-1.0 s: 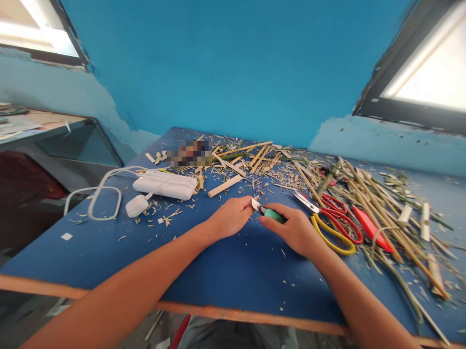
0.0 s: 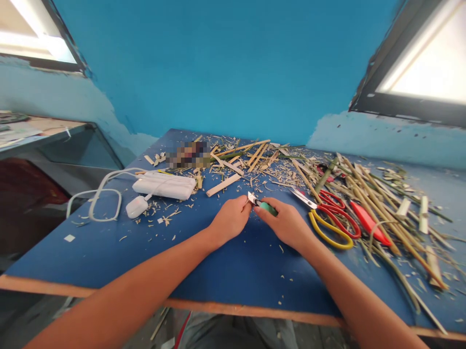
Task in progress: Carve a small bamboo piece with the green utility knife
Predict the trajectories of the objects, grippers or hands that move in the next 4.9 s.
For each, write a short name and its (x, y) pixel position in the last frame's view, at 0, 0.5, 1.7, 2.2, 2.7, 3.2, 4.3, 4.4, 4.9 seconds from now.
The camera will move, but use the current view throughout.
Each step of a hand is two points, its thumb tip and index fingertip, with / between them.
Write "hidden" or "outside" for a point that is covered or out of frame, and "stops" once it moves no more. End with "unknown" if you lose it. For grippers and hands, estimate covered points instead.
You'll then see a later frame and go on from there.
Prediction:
green utility knife: (266, 207) (268, 207) (270, 207) (269, 206) (267, 212) (270, 212) (276, 203) (283, 199) (278, 202)
left hand: (251, 202)/(250, 213) (254, 205)/(248, 214) (255, 202)/(253, 214) (256, 208)/(252, 219) (253, 213)/(256, 220) (263, 213)/(256, 215) (259, 200)/(257, 211) (254, 197)/(256, 206) (260, 201)/(261, 203)
right hand: (259, 209)/(258, 204) (261, 210)/(262, 211) (264, 210)/(265, 215) (261, 209)/(262, 214) (259, 219)/(258, 210) (260, 221)/(261, 212) (266, 207)/(269, 200) (271, 202)/(276, 195) (269, 206)/(272, 199)

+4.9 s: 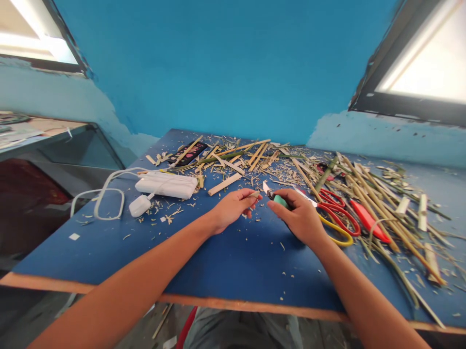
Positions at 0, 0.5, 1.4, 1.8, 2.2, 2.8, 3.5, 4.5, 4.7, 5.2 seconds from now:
green utility knife: (278, 200) (273, 201) (272, 204) (273, 205) (271, 205) (270, 204) (270, 205) (271, 204) (271, 204) (272, 200)
small bamboo piece: (255, 194) (252, 192) (253, 192) (252, 195) (253, 197) (252, 199) (253, 195) (253, 197) (254, 198) (257, 205)
left hand: (261, 199)/(261, 201) (257, 192)/(255, 193) (255, 193)/(254, 192) (255, 193)/(253, 194) (257, 196)/(256, 201) (261, 199)/(261, 203) (257, 196)/(256, 196) (257, 196)/(256, 195) (258, 197)/(256, 197) (263, 202)/(261, 206)
right hand: (270, 204)/(272, 197) (268, 204)/(266, 196) (262, 209)/(264, 202) (263, 208)/(263, 201) (262, 209)/(262, 202) (260, 208)/(260, 202) (261, 208)/(261, 200) (262, 207)/(261, 201) (262, 206)/(262, 201) (263, 202)/(263, 198)

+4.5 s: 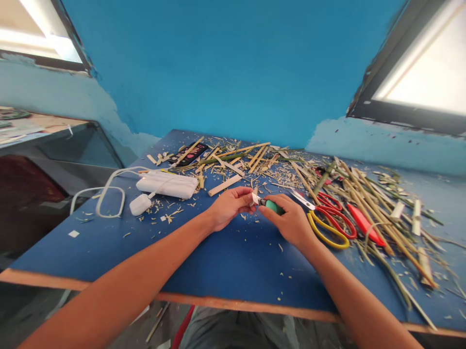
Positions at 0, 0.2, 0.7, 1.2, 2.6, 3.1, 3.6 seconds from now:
small bamboo piece: (253, 198) (254, 199) (257, 206) (254, 213) stops
left hand: (257, 197)/(256, 196) (258, 198)/(256, 198) (263, 203)/(261, 207) (258, 205)/(256, 209) (193, 156)/(189, 151) unknown

